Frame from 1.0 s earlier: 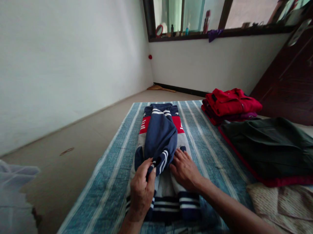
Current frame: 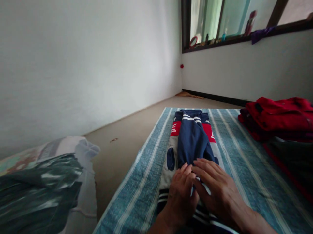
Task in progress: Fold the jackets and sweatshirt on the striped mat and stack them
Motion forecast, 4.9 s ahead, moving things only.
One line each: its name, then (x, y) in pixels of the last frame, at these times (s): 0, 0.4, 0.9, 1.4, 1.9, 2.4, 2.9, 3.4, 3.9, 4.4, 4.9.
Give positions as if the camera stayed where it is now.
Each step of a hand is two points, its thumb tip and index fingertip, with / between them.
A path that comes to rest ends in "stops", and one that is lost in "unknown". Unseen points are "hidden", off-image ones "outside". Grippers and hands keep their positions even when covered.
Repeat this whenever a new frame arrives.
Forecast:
left hand: (195, 188)/(199, 174) (170, 167)/(173, 159) (184, 177)/(179, 161) (190, 180)/(188, 167) (189, 178)/(189, 171) (188, 179)/(189, 171) (190, 181)/(191, 174) (189, 186)/(189, 177) (186, 187)/(189, 179) (157, 166)/(158, 167) (169, 169)/(170, 167)
right hand: (197, 180)/(187, 171) (190, 184)/(188, 161) (212, 146)/(210, 144) (224, 116)/(226, 113) (216, 123)/(216, 119) (217, 126)/(216, 123) (217, 131)/(217, 127) (218, 133)/(216, 129) (206, 165)/(197, 161) (211, 151)/(210, 148) (212, 151)/(211, 147)

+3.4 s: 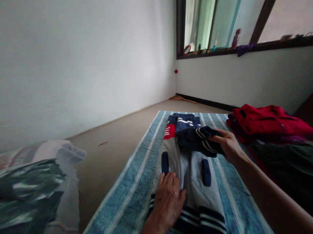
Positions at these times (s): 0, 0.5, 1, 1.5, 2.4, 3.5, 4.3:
left hand: (181, 190)/(181, 181) (178, 191)/(181, 183) (150, 171)/(150, 172) (161, 173)/(163, 171) (159, 172)/(159, 170) (171, 166)/(173, 169) (168, 149)/(172, 144)
right hand: (208, 137)/(207, 134) (197, 168)/(189, 165) (202, 155)/(201, 151) (202, 155)/(202, 150) (195, 163)/(192, 161) (194, 177)/(185, 176) (173, 210)/(166, 198)

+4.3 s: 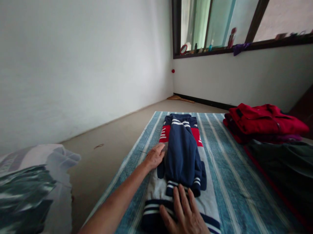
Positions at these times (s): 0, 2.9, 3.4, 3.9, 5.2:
navy, red and grey zip jacket with stars: (181, 164) (180, 134) (180, 134) (181, 136) (181, 139)
left hand: (163, 152)/(168, 147) (164, 133)/(165, 138) (162, 125)/(160, 126) (183, 125)/(179, 121) (176, 119)/(174, 120)
right hand: (167, 218)/(161, 205) (177, 112)/(178, 109) (193, 118)/(193, 120) (192, 117)/(191, 121) (180, 120)/(180, 118)

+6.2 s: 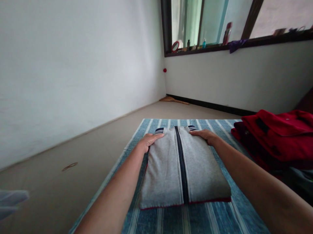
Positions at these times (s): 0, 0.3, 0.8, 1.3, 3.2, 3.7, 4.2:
navy, red and grey zip jacket with stars: (182, 164) (183, 163) (210, 233) outside (177, 218) outside outside
left hand: (165, 135)/(161, 139) (162, 133)/(159, 130) outside outside unknown
right hand: (190, 133)/(194, 136) (192, 128)/(195, 130) outside outside (198, 166)/(206, 170) unknown

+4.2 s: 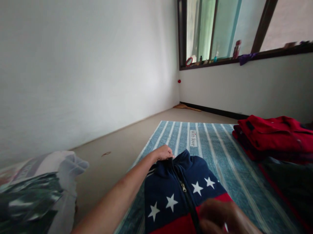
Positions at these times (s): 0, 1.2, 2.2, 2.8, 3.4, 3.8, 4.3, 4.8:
navy, red and grey zip jacket with stars: (187, 196) (187, 193) (189, 197) (189, 197) (186, 192) (185, 190) (187, 188) (187, 186)
left hand: (176, 157)/(171, 160) (172, 158)/(172, 158) (179, 164)/(182, 166) (185, 177)/(184, 172) (184, 163)/(181, 166) (183, 164)/(181, 165) (187, 161)/(187, 161) unknown

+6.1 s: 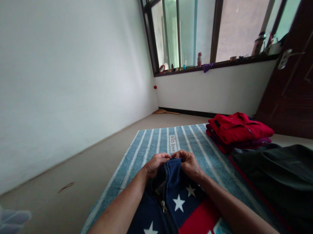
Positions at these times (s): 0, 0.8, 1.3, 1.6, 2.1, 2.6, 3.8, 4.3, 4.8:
navy, red and grey zip jacket with stars: (170, 207) (170, 208) (171, 211) (169, 215) (171, 218) (173, 224) (176, 226) (176, 229) (177, 230)
left hand: (172, 160)/(171, 159) (175, 170)/(174, 170) unknown
right hand: (172, 163)/(178, 162) (175, 165)/(178, 166) (176, 165)/(178, 165) (177, 165)/(178, 166) (178, 171)/(175, 168) (174, 183)/(178, 185) (182, 180)/(175, 185) (185, 179)/(180, 181) (175, 177)/(170, 179)

